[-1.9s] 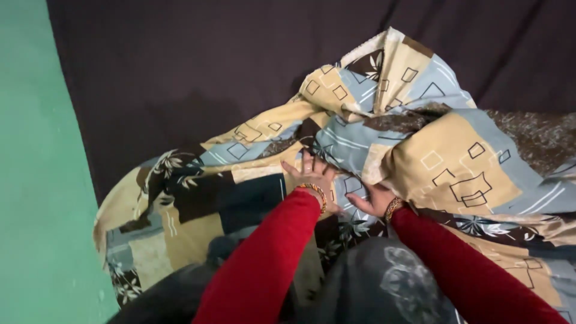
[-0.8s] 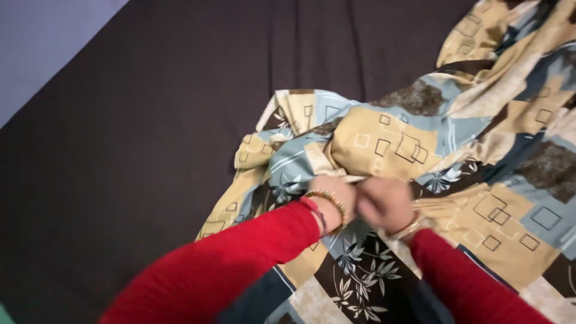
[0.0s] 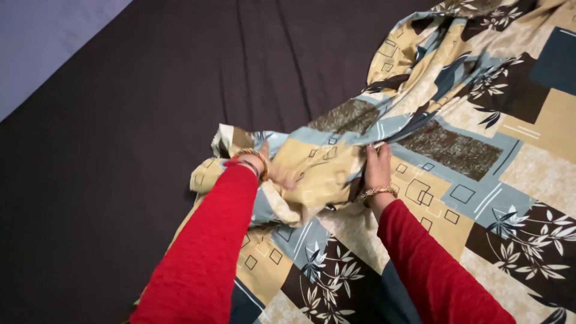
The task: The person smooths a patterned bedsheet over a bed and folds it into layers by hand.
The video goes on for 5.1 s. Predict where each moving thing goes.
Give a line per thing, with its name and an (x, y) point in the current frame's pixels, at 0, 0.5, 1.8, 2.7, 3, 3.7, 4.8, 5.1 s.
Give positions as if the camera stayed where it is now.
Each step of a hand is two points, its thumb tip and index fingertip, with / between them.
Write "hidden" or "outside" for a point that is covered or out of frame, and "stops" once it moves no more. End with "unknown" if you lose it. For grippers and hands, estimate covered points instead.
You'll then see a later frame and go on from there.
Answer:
patterned patchwork bedsheet: (400, 171) (401, 163) (373, 153) (361, 159) (362, 156) (354, 158) (352, 167) (350, 170)
left hand: (289, 187)/(263, 144) (239, 122)/(230, 120) (244, 204)/(236, 217) (315, 174)/(301, 150) (277, 143)/(278, 144) (322, 182)/(316, 156) (307, 187)/(311, 154) (319, 178)/(318, 144)
right hand: (370, 147)/(374, 143) (344, 149)/(378, 126) (342, 176)/(341, 164) (350, 166)/(351, 149) (354, 172)/(356, 154) (392, 158)/(431, 153) (350, 183)/(357, 172) (354, 163)/(359, 149)

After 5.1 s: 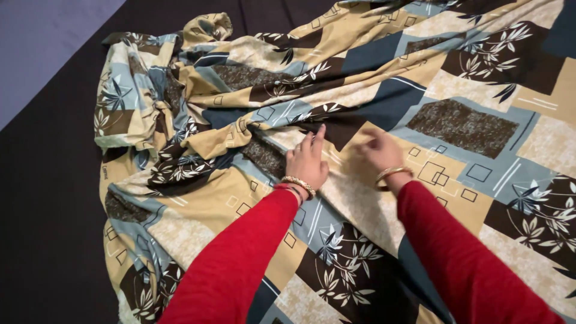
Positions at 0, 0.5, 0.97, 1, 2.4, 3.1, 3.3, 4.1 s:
patterned patchwork bedsheet: (356, 153) (354, 155) (354, 155) (353, 155) (368, 156) (358, 162) (360, 159) (372, 146)
left hand: (324, 163)/(322, 126) (297, 176)/(310, 159) (323, 202)/(337, 182) (326, 207)/(340, 186) (346, 180)/(339, 145) (344, 167)/(314, 126) (347, 161)/(315, 118) (354, 141)/(314, 112)
right hand: (358, 147)/(363, 132) (371, 159)/(375, 157) (363, 148)/(370, 123) (362, 148)/(369, 120) (454, 145)/(489, 133) (435, 133)/(460, 121) (416, 130)/(456, 116) (397, 137)/(439, 94)

